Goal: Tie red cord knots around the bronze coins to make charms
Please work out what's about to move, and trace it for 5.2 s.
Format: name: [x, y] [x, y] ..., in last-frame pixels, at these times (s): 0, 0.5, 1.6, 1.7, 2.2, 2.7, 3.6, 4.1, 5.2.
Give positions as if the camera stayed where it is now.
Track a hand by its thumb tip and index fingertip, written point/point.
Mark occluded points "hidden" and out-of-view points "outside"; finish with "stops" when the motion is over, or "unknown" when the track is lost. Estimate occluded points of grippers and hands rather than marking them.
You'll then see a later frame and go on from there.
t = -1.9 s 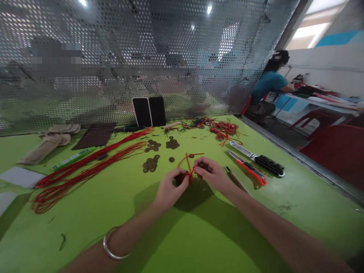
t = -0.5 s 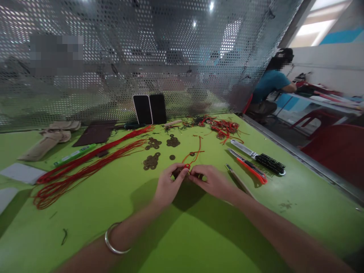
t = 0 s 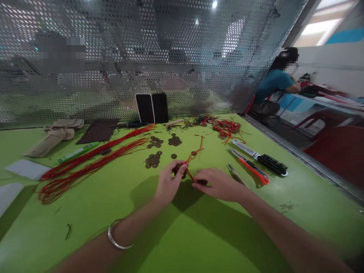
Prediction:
red cord charm with bronze coins: [186, 167] [189, 169] [194, 172] [193, 171] [193, 167] [191, 169] [191, 172] [192, 168] [193, 167]
left hand: [186, 167]/[187, 166] [191, 172]/[191, 170] [196, 176]/[197, 173] [195, 175]/[196, 173] [192, 172]/[191, 166] [190, 174]/[192, 170] [191, 177]/[189, 167] [194, 175]/[193, 169] [193, 171]/[193, 172]
right hand: [194, 186]/[200, 189] [196, 170]/[189, 167] [194, 173]/[193, 173] [194, 173]/[193, 173] [198, 167]/[197, 170] [193, 174]/[193, 171] [197, 172]/[198, 163] [195, 173]/[196, 167] [199, 171]/[193, 169]

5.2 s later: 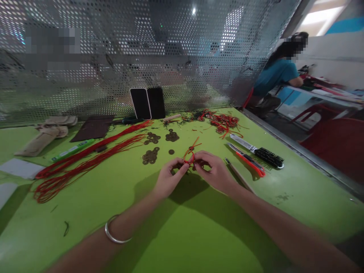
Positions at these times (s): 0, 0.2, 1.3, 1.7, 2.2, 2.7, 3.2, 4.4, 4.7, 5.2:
red cord charm with bronze coins: [190, 162] [190, 161] [186, 166] [188, 171] [189, 167] [188, 168] [189, 169] [183, 175] [181, 176] [167, 164]
left hand: [190, 166]/[190, 167] [189, 166]/[189, 166] [188, 168]/[189, 167] [190, 174]/[193, 174] [188, 172]/[192, 171] [188, 170]/[191, 168] [188, 171]/[192, 168] [184, 181]/[185, 179] [182, 184]/[183, 183] [167, 163]/[169, 163]
right hand: [196, 165]/[190, 164] [195, 164]/[189, 163] [192, 173]/[194, 182] [195, 161]/[196, 169] [194, 163]/[190, 162] [193, 170]/[188, 167] [193, 167]/[191, 167] [196, 152]/[194, 152] [216, 139]/[216, 143] [180, 169]/[180, 166]

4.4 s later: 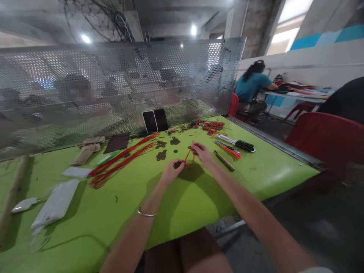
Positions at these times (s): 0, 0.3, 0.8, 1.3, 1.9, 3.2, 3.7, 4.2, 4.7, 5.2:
red cord charm with bronze coins: [185, 162] [184, 163] [174, 155] [179, 158] [176, 157] [176, 158] [176, 159] [177, 159] stops
left hand: [186, 164]/[187, 165] [185, 166]/[186, 167] [174, 154]/[175, 156] [179, 156]/[180, 158] [176, 154]/[177, 156] [177, 157]/[178, 157] [176, 156]/[176, 156] [177, 158]/[179, 158] stops
right hand: [192, 146]/[191, 147] [204, 137]/[206, 140] [182, 157]/[182, 156] [183, 159]/[183, 157] [183, 162]/[185, 164] [177, 158]/[179, 159] [177, 161]/[179, 163] [178, 158]/[177, 158] [178, 158]/[179, 160] [180, 158]/[181, 159]

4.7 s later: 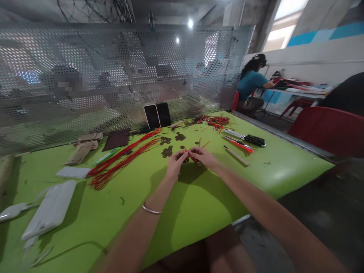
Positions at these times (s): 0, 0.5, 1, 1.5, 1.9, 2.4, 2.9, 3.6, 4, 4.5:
right hand: [188, 153]/[188, 156] [189, 153]/[190, 155] [186, 155]/[187, 153] [187, 155]/[187, 152] [189, 155]/[187, 153] [188, 154]/[187, 152] [187, 156]/[186, 156] [191, 148]/[191, 154] [192, 147]/[192, 153] [188, 156]/[186, 154]

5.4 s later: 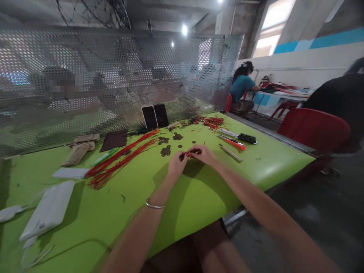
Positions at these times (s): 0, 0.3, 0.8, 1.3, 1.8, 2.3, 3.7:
right hand: [189, 155]/[187, 153] [188, 155]/[188, 154] [187, 154]/[186, 153] [188, 152]/[187, 154] [189, 153]/[189, 153] [198, 138]/[198, 140] [191, 156]/[193, 159]

